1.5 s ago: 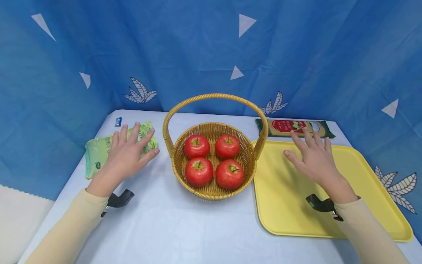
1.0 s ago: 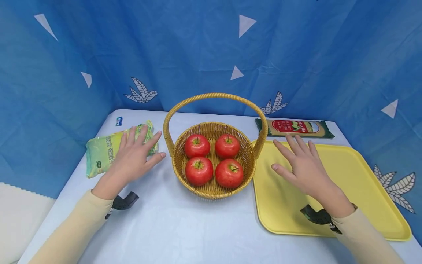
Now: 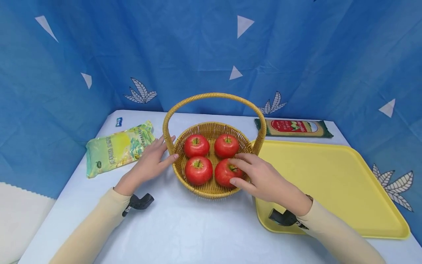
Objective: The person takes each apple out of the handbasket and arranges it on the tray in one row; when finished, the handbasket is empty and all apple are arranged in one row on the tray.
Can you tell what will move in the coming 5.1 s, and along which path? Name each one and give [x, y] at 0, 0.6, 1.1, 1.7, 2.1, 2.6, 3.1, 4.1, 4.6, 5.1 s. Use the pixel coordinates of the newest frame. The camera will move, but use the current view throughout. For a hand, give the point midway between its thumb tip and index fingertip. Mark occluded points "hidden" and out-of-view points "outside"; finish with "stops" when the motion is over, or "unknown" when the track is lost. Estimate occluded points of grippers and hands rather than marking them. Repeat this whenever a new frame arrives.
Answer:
red apple: [228, 173] [227, 173] [224, 174] [223, 177] [223, 178] [224, 177] [227, 172] [275, 162] [276, 151] [272, 150]
right hand: [229, 173] [221, 174] [216, 177] [216, 180] [215, 180] [215, 180] [220, 174] [271, 162] [274, 148] [269, 145]

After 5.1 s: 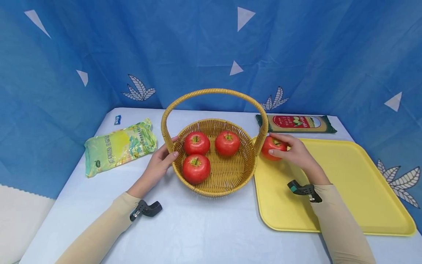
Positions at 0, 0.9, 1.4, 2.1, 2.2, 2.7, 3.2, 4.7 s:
right hand: [271, 142] [270, 141] [269, 141] [269, 141] [270, 140] [282, 133] [284, 134] [209, 156]

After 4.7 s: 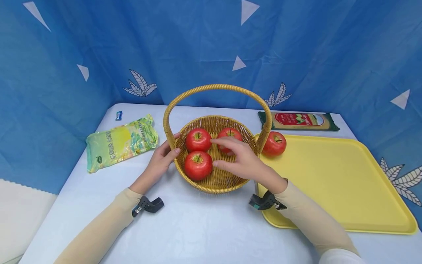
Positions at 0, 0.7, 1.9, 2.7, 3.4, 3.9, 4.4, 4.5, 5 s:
red apple: [198, 165] [198, 165] [203, 171] [203, 171] [209, 171] [229, 166] [260, 165] [269, 165] [297, 152]
right hand: [211, 153] [197, 163] [197, 171] [198, 177] [202, 175] [225, 168] [260, 167] [269, 166] [299, 151]

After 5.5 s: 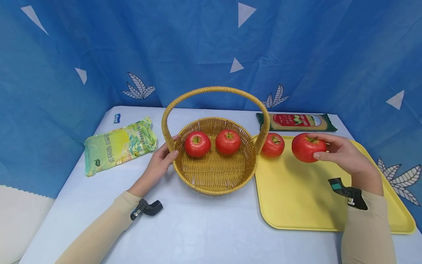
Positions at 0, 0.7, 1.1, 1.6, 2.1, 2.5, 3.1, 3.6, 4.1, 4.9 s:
red apple: [309, 147] [302, 150] [299, 151] stops
right hand: [311, 146] [303, 148] [300, 150] [300, 147] [302, 145] [309, 140] [315, 134] [290, 149] [244, 166] [226, 140]

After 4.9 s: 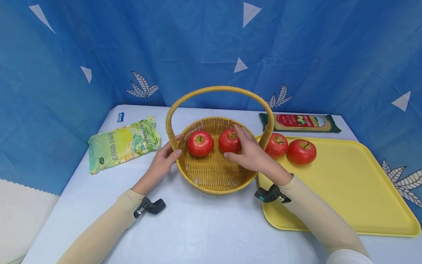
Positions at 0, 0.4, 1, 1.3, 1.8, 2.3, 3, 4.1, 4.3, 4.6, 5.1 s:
red apple: [231, 142] [230, 141] [226, 146] [224, 151] [220, 158] [220, 159] [222, 160] [279, 163] [298, 162] [319, 155] [337, 150]
right hand: [230, 139] [226, 139] [223, 148] [221, 154] [218, 164] [216, 163] [217, 164] [279, 167] [298, 165] [321, 158] [340, 149]

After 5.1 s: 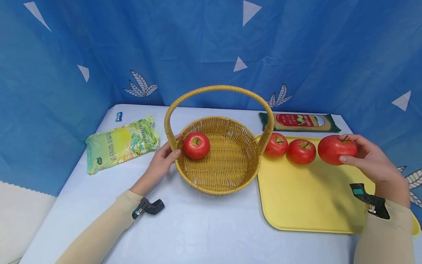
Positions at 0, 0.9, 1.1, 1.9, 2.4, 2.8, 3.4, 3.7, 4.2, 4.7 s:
red apple: [337, 150] [332, 152] [331, 152] [330, 155] stops
right hand: [340, 149] [331, 151] [330, 152] [334, 151] [341, 141] [341, 139] [342, 138] [338, 137] [323, 139] [300, 148]

